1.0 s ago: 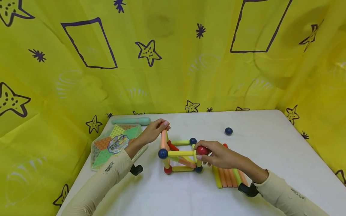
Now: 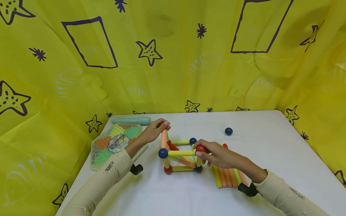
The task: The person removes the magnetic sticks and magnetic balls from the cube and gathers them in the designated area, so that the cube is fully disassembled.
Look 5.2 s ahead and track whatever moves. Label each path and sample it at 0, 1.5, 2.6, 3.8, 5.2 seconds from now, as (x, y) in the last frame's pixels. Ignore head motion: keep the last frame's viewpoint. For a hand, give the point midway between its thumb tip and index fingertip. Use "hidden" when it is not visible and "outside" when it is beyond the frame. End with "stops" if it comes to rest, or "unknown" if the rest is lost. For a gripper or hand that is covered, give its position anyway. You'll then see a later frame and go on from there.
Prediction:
red magnetic ball: (201, 149) (233, 123) (236, 130) (234, 128) (234, 128)
long yellow magnetic stick: (199, 162) (199, 162) (199, 162) (198, 159) (244, 155)
right hand: (198, 154) (233, 125) (240, 130) (200, 166) (244, 153)

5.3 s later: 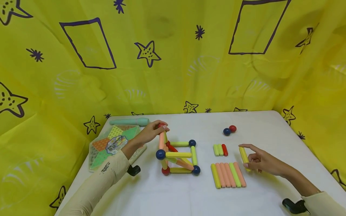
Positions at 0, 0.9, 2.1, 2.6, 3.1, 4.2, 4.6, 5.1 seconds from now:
long yellow magnetic stick: (245, 158) (244, 174) (238, 168) stops
long yellow magnetic stick: (178, 155) (178, 155) (173, 154) (173, 154) (184, 147) (244, 154) (254, 168) (253, 171)
right hand: (244, 156) (243, 169) (169, 157) (168, 158) (180, 148) (244, 155) (253, 169) (253, 172)

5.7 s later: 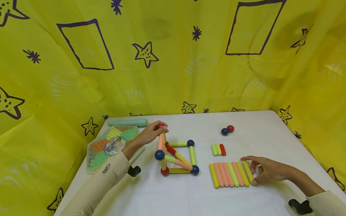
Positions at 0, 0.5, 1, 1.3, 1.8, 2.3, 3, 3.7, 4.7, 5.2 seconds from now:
long pink magnetic stick: (184, 165) (184, 165) (184, 165) (179, 163) (180, 163) (182, 161) (198, 162) (194, 157) (240, 157) (255, 170)
right hand: (250, 171) (247, 165) (198, 156) (177, 164) (178, 165) (181, 162) (198, 171) (196, 165) (238, 153) (251, 164)

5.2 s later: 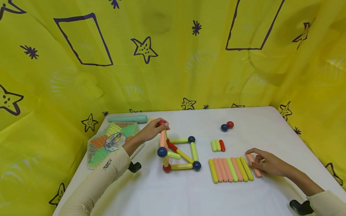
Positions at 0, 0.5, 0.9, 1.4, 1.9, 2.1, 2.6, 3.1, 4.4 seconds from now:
long pink magnetic stick: (254, 166) (251, 168) (247, 166) stops
short light green magnetic stick: (174, 155) (174, 155) (174, 155) (174, 155) (174, 155) (173, 155) (174, 153) (194, 147) (229, 144)
right hand: (250, 160) (249, 160) (247, 154) (197, 155) (170, 159) (169, 160) (170, 157) (193, 147) (228, 148)

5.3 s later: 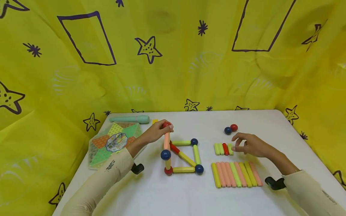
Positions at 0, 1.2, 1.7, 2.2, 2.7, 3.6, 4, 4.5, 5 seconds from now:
blue magnetic ball: (165, 155) (165, 155) (165, 155) (185, 146) (185, 145) (196, 143) (224, 126) (242, 123) (242, 126)
magnetic stick and ball cube: (180, 154) (170, 154) stops
left hand: (174, 128) (163, 151) (162, 150) (167, 150) (166, 149) (161, 148) stops

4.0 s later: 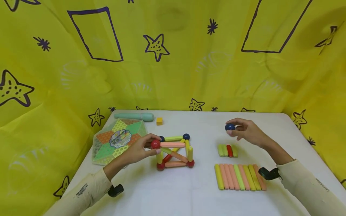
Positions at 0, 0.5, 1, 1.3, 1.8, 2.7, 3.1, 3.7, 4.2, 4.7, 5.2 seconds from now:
blue magnetic ball: (230, 127) (248, 125) stops
long yellow magnetic stick: (190, 154) (190, 154) (190, 154) (190, 154) (190, 154) (188, 146) (204, 141) (246, 152) (271, 174) (268, 177) (264, 178)
right hand: (229, 129) (248, 126) (249, 128) (252, 128) (233, 131) (192, 157) (206, 143) (246, 152) (267, 169) (263, 172) (260, 174)

